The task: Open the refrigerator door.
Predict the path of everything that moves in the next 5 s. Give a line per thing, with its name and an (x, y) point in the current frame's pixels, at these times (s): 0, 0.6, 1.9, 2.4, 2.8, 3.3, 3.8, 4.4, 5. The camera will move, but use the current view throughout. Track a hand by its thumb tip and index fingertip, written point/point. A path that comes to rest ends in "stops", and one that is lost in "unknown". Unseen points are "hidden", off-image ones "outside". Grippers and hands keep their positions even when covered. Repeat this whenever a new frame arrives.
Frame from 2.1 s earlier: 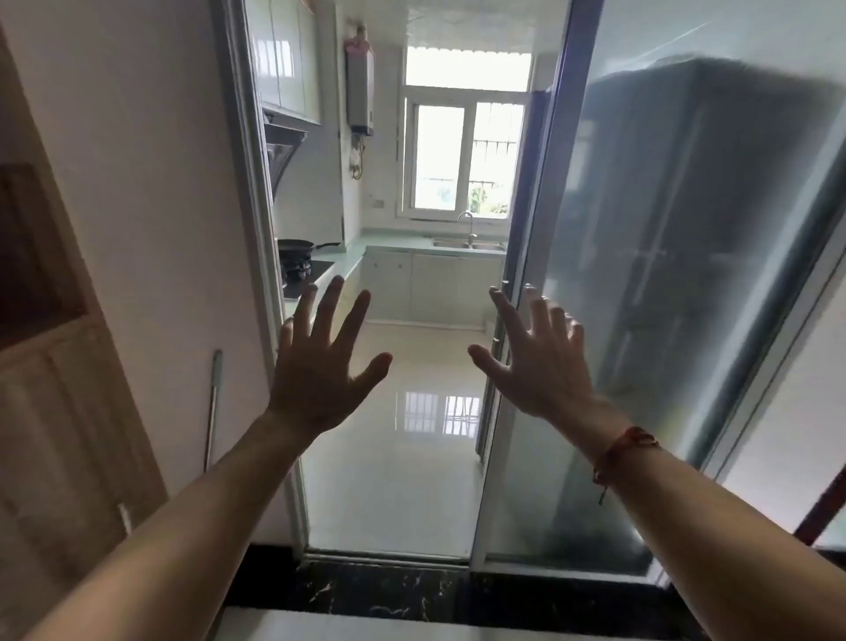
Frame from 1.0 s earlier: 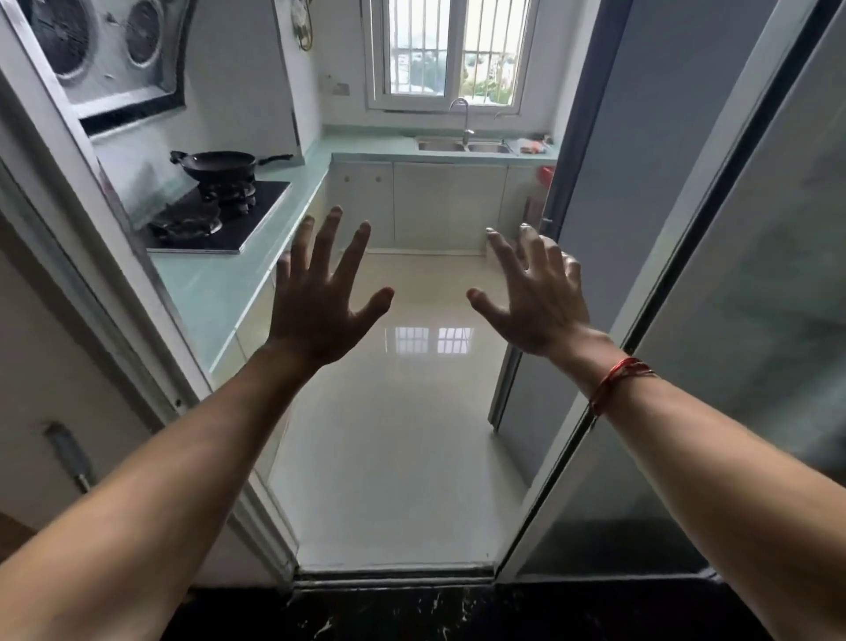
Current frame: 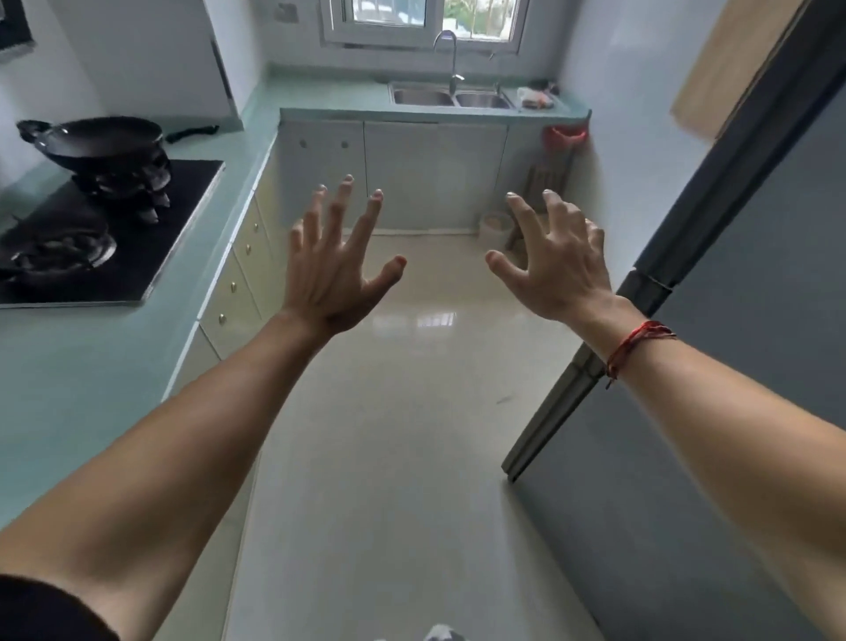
left hand: (401, 260)/(375, 200) (425, 158)/(411, 130) (506, 107)/(512, 94) (592, 103)/(610, 91) (642, 102)/(668, 97) (727, 85)/(766, 76) (792, 72)/outside (842, 41)/outside outside
right hand: (491, 254)/(516, 197) (475, 156)/(489, 133) (538, 118)/(559, 110) (619, 120)/(648, 118) (668, 113)/(700, 110) (739, 91)/(781, 86) (800, 68)/outside (831, 45)/outside outside

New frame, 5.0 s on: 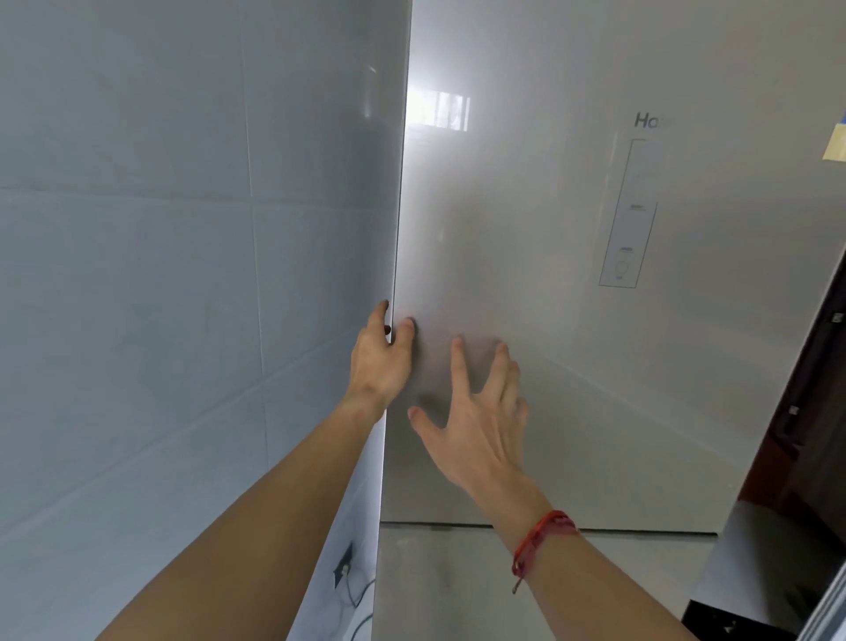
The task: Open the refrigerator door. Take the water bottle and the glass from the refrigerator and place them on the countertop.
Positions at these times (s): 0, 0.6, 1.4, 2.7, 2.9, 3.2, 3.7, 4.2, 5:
silver upper refrigerator door: (601, 264) (602, 274) (714, 358) outside outside outside outside outside outside
left hand: (406, 316)/(388, 299) (397, 322)/(404, 314) (576, 537)/(528, 443) unknown
right hand: (413, 406)/(463, 335) (410, 413)/(465, 344) outside/(658, 521) unknown

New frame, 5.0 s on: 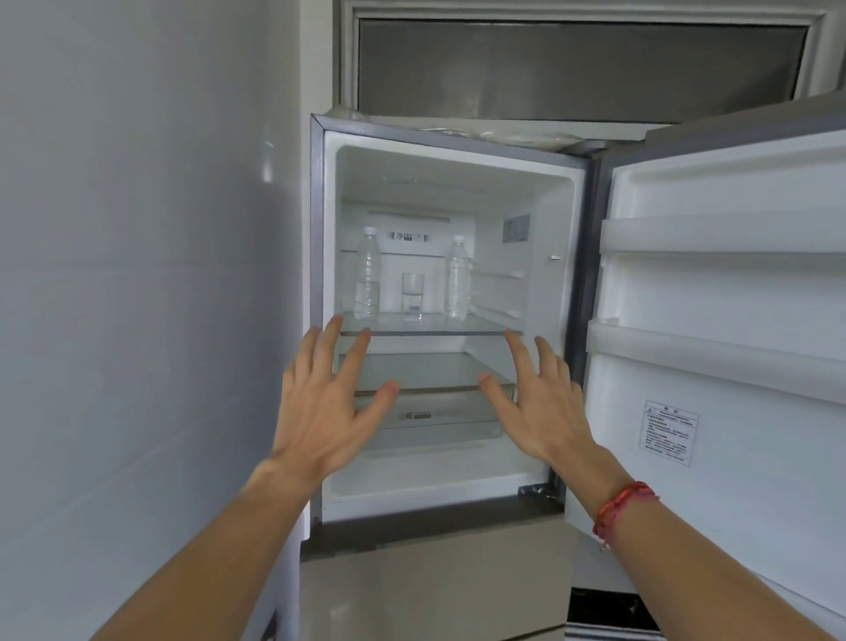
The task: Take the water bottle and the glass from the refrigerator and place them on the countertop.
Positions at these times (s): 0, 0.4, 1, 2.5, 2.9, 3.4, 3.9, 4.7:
clear water bottle with white cap: (368, 275) (368, 275) (368, 275) (368, 275) (368, 275) (368, 273) (378, 265) (393, 266)
clear drinking glass: (412, 296) (412, 296) (412, 296) (412, 296) (412, 296) (413, 295) (419, 292) (446, 293)
left hand: (390, 381)/(366, 333) (400, 370)/(377, 329) (430, 340)/(406, 318) (392, 284)/(358, 266) (384, 287)/(357, 278) (383, 291)/(365, 285) (395, 285)/(375, 277) (414, 288)/(389, 278)
right hand: (485, 371)/(510, 328) (473, 361)/(496, 318) (469, 334)/(481, 304) (410, 289)/(432, 270) (402, 291)/(422, 276) (401, 302)/(413, 286) (408, 298)/(418, 281) (432, 297)/(440, 281)

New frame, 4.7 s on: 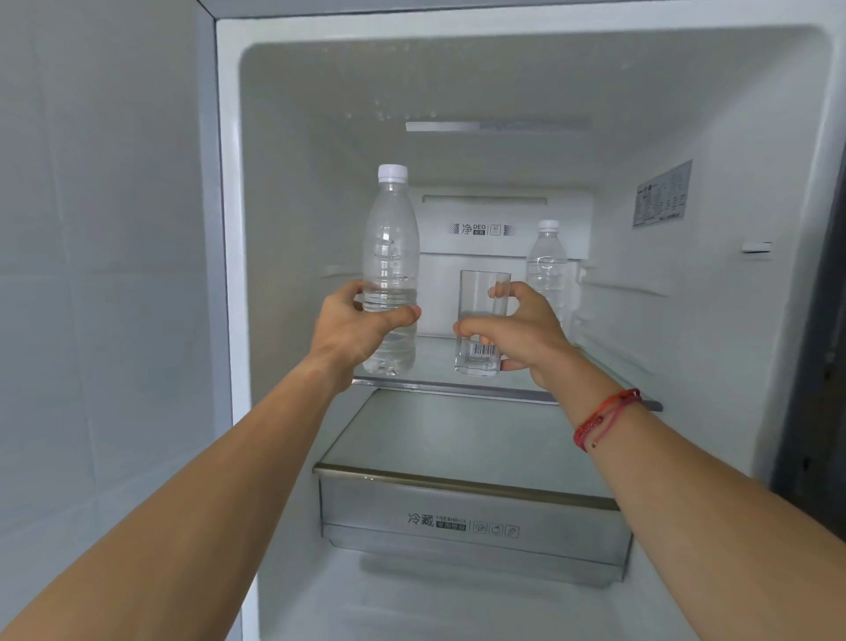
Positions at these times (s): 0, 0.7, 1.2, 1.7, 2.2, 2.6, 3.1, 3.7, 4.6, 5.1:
clear water bottle with white cap: (390, 271) (343, 310) (245, 369) (129, 412) outside hidden hidden hidden hidden hidden
clear drinking glass: (481, 322) (462, 364) (409, 440) (328, 473) outside hidden hidden hidden hidden hidden
left hand: (421, 310)/(389, 293) (371, 366)/(343, 336) (271, 467)/(248, 414) (178, 524)/(125, 457) outside unknown
right hand: (454, 328)/(483, 298) (421, 374)/(465, 326) (349, 463)/(412, 390) (255, 510)/(329, 412) outside unknown

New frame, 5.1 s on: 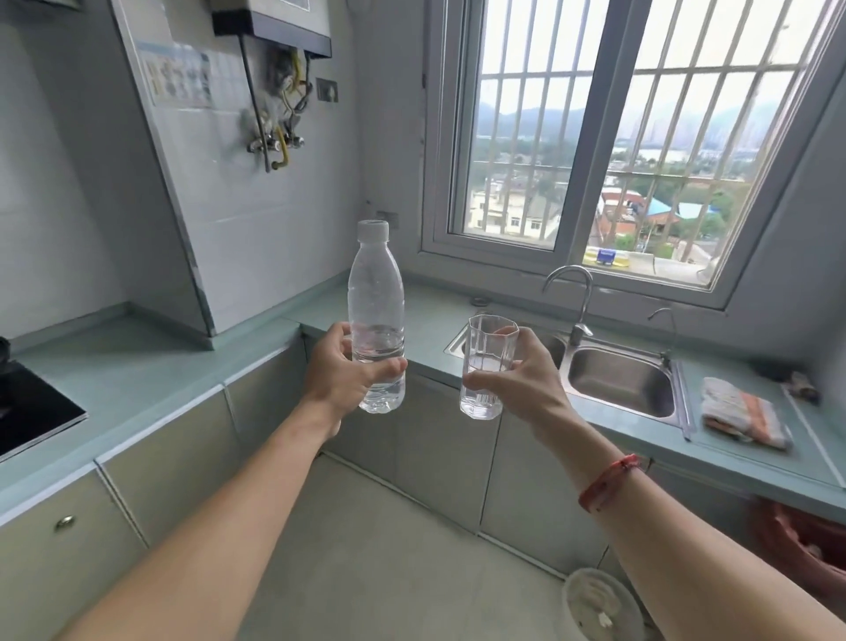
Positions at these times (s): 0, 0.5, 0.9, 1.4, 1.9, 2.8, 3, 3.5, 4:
clear water bottle with white cap: (377, 317) (356, 295) (354, 286) (359, 268) (365, 266) (376, 287) (377, 288) (376, 299) (373, 307)
clear drinking glass: (488, 366) (428, 319) (405, 292) (409, 268) (409, 260) (400, 268) (400, 268) (395, 279) (394, 286)
left hand: (403, 366)/(375, 336) (360, 313)/(340, 295) (353, 290)/(337, 274) (368, 261)/(355, 252) (374, 254)/(363, 247) (369, 264)/(365, 257) (370, 265)/(366, 257) (372, 275)/(366, 268) (373, 281)/(367, 272)
right hand: (464, 383)/(489, 343) (403, 326)/(428, 300) (384, 295)/(406, 277) (395, 272)/(409, 254) (398, 261)/(409, 248) (388, 266)/(401, 257) (388, 266)/(401, 257) (385, 278)/(396, 268) (383, 285)/(394, 276)

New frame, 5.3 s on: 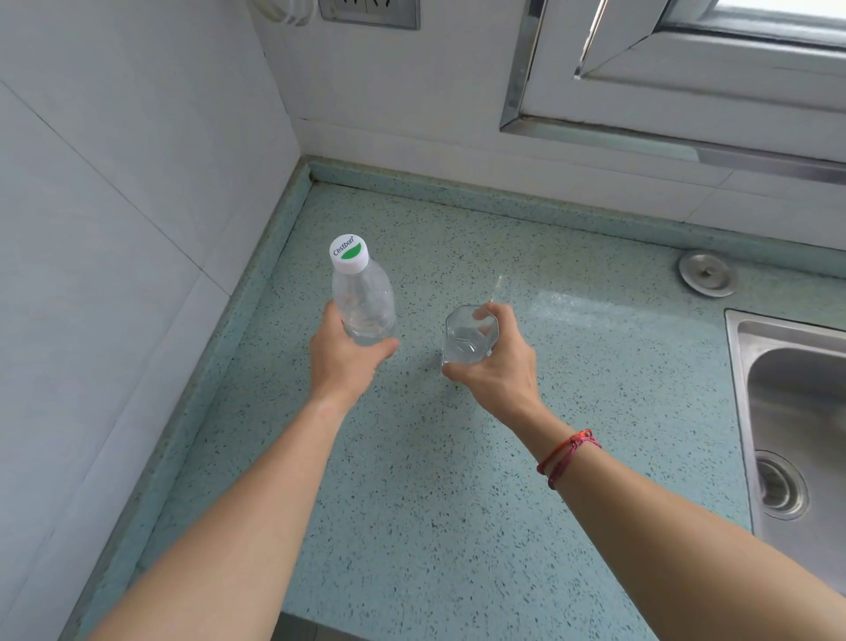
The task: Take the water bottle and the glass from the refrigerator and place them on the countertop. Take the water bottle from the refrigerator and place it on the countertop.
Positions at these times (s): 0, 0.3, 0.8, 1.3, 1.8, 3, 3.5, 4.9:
left hand: (397, 343)/(363, 304) (397, 347)/(352, 303) (384, 307)/(303, 248) unknown
right hand: (443, 368)/(473, 318) (438, 378)/(476, 302) (491, 355)/(578, 228) outside unknown

